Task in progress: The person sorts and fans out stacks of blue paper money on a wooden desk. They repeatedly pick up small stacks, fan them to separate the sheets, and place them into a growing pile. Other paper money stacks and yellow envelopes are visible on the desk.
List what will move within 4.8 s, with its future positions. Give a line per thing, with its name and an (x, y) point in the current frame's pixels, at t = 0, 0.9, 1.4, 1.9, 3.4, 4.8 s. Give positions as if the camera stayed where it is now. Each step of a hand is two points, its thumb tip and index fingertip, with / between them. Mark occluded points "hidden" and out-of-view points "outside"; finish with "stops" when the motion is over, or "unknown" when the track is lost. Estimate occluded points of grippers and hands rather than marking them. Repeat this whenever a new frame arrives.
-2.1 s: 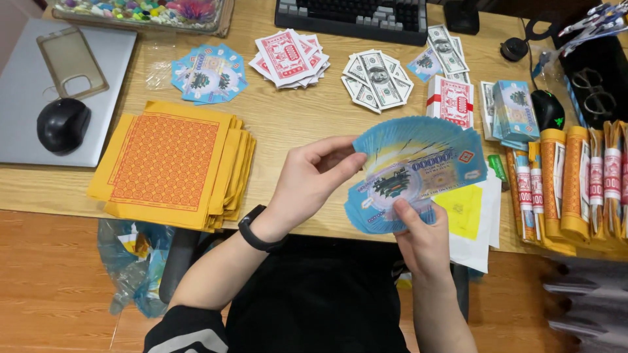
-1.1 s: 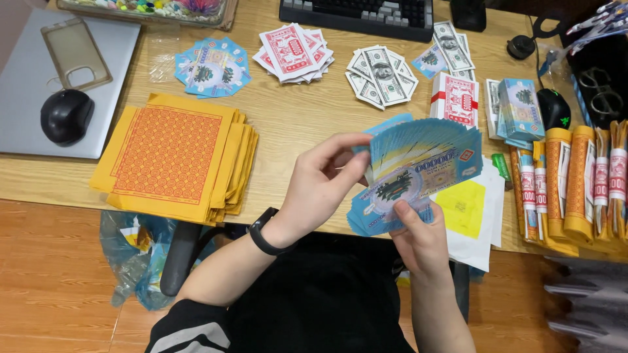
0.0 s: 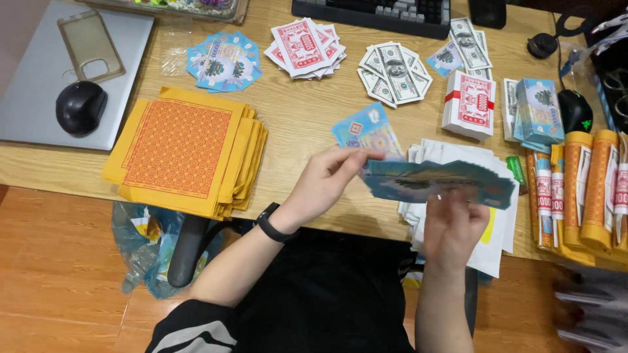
large fanned stack of blue paper money: (439, 182) (365, 182) (352, 182) stops
small stack of blue paper money: (368, 137) (298, 130) (330, 141) (230, 60) (226, 72) (226, 72)
small stack of blue paper money: hidden (332, 243) (332, 243) (321, 247) (409, 164) (380, 177)
left hand: (364, 164)/(375, 154) (302, 118)/(304, 112) (335, 136)/(339, 123) (211, 45)/(195, 35) (416, 192)/(398, 142) (359, 169)/(355, 190)
right hand: (451, 195)/(454, 196) (374, 168)/(388, 147) (354, 184)/(355, 155) (340, 272)/(324, 249) (402, 170)/(401, 162) (403, 178)/(400, 180)

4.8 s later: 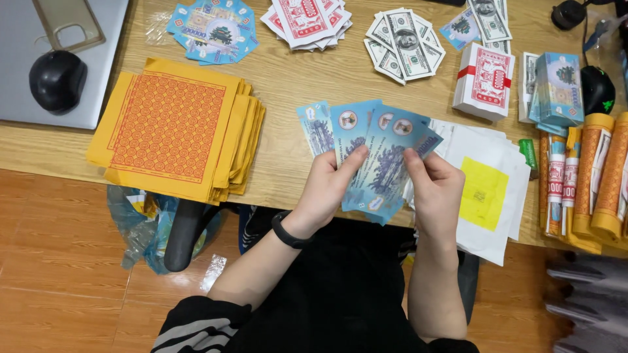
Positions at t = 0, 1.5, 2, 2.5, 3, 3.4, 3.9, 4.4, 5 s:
small stack of blue paper money: (388, 157) (392, 166) (397, 167) (395, 168) (396, 169) (389, 164) (406, 156) (393, 154) (405, 143)
small stack of blue paper money: hidden (349, 149) (349, 161) (351, 159) (352, 162) (342, 152) (349, 149) stops
left hand: (366, 149)/(361, 172) (370, 151)/(375, 153) (376, 157)/(378, 152) (377, 158)/(380, 149) (378, 159)/(381, 151) (372, 154)/(368, 151) (329, 134)/(314, 102) (377, 139)/(371, 138) (398, 155)/(391, 110)
right hand: (411, 157)/(408, 160) (409, 158)/(400, 167) (409, 160)/(400, 168) (411, 158)/(404, 168) (410, 160)/(403, 172) (411, 157)/(407, 173) (427, 158)/(424, 160) (414, 160)/(409, 159) (420, 133)/(426, 128)

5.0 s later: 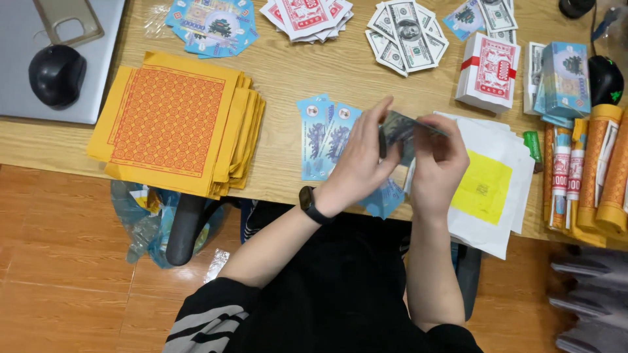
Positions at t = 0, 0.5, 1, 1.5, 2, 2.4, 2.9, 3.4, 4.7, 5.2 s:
small stack of blue paper money: (404, 135) (422, 111) (425, 116) (431, 134) (425, 133) (399, 114) (386, 115) (368, 103) (332, 69) (262, 43)
left hand: (398, 148)/(390, 102) (419, 141)/(425, 77) (414, 144)/(433, 95) (421, 153)/(443, 112) (419, 161)/(431, 108) (421, 139)/(420, 97) (416, 135)/(417, 95) (388, 108)/(408, 93) (297, 50)/(311, 47) unknown
right hand: (420, 126)/(426, 120) (411, 128)/(437, 116) (415, 135)/(450, 104) (437, 147)/(450, 108) (446, 153)/(439, 129) (454, 148)/(444, 129) (398, 144)/(382, 140) (394, 150)/(388, 155) (400, 148)/(404, 142) (406, 149)/(410, 138)

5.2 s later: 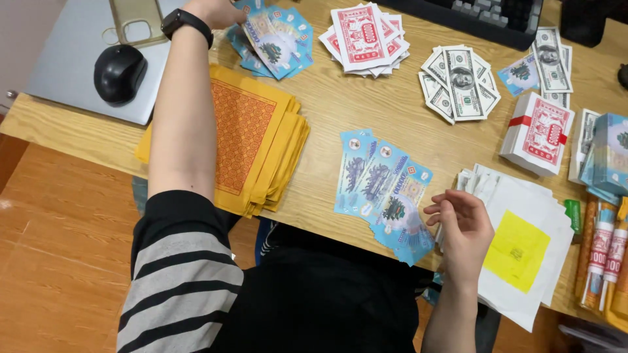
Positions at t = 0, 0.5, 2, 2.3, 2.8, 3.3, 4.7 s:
large fanned stack of blue paper money: (403, 209) (403, 209) (397, 184) (404, 180) (407, 177) (404, 207) (404, 207)
small stack of blue paper money: (325, 85) (274, 53) stops
small stack of blue paper money: (375, 179) (375, 179) (349, 165) (343, 173) (340, 211) (384, 194) (368, 178)
single blue paper banknote: (352, 170) (352, 170) (333, 141) (324, 150) (320, 191) hidden hidden
right hand: (444, 202)/(449, 192) (444, 200)/(446, 191) (362, 204)/(363, 181) (372, 195)/(372, 175) (381, 192)/(381, 172) (397, 192)/(402, 202) (467, 202)/(494, 188)

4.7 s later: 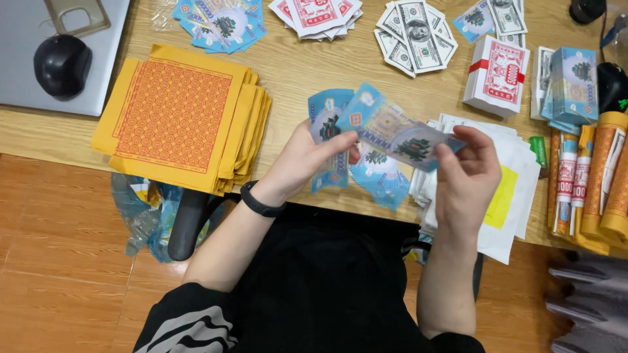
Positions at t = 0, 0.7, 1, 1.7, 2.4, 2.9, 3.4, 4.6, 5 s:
large fanned stack of blue paper money: (379, 172) (379, 172) (379, 172) (379, 172) (379, 172) (379, 172) (379, 172) (359, 201) (416, 173)
small stack of blue paper money: (332, 135) (355, 150) (335, 133) (329, 114) hidden hidden hidden (233, 23) (233, 23)
left hand: (359, 137)/(357, 130) (371, 171)/(384, 167) (351, 148)/(365, 120) (332, 142)/(354, 133) unknown
right hand: (433, 147)/(458, 129) (388, 133)/(375, 109) (373, 133)/(357, 114) (383, 113)/(373, 91) (409, 129)/(411, 100) (402, 142)/(411, 109) (432, 125)/(435, 104) (350, 207)/(344, 209) (393, 190)/(400, 168)

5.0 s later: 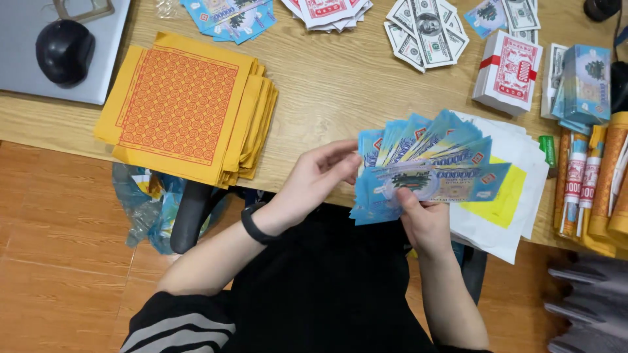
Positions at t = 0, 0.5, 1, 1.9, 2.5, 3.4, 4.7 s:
large fanned stack of blue paper money: (422, 169) (441, 165) (437, 168) (426, 173) (426, 172) (433, 162) (403, 161)
small stack of blue paper money: hidden hidden hidden hidden hidden (360, 146) (319, 101)
left hand: (357, 159)/(362, 145) (377, 148)/(374, 153) (366, 148)/(369, 131) (374, 154)/(379, 151) (372, 151)/(371, 147) (384, 148)/(385, 149) (345, 109)/(345, 81)
right hand: (397, 186)/(405, 164) (417, 176)/(426, 157) (411, 180)/(419, 162) (393, 185)/(407, 162) (401, 183)/(409, 160) (405, 168)/(409, 151) (383, 176)/(392, 159)

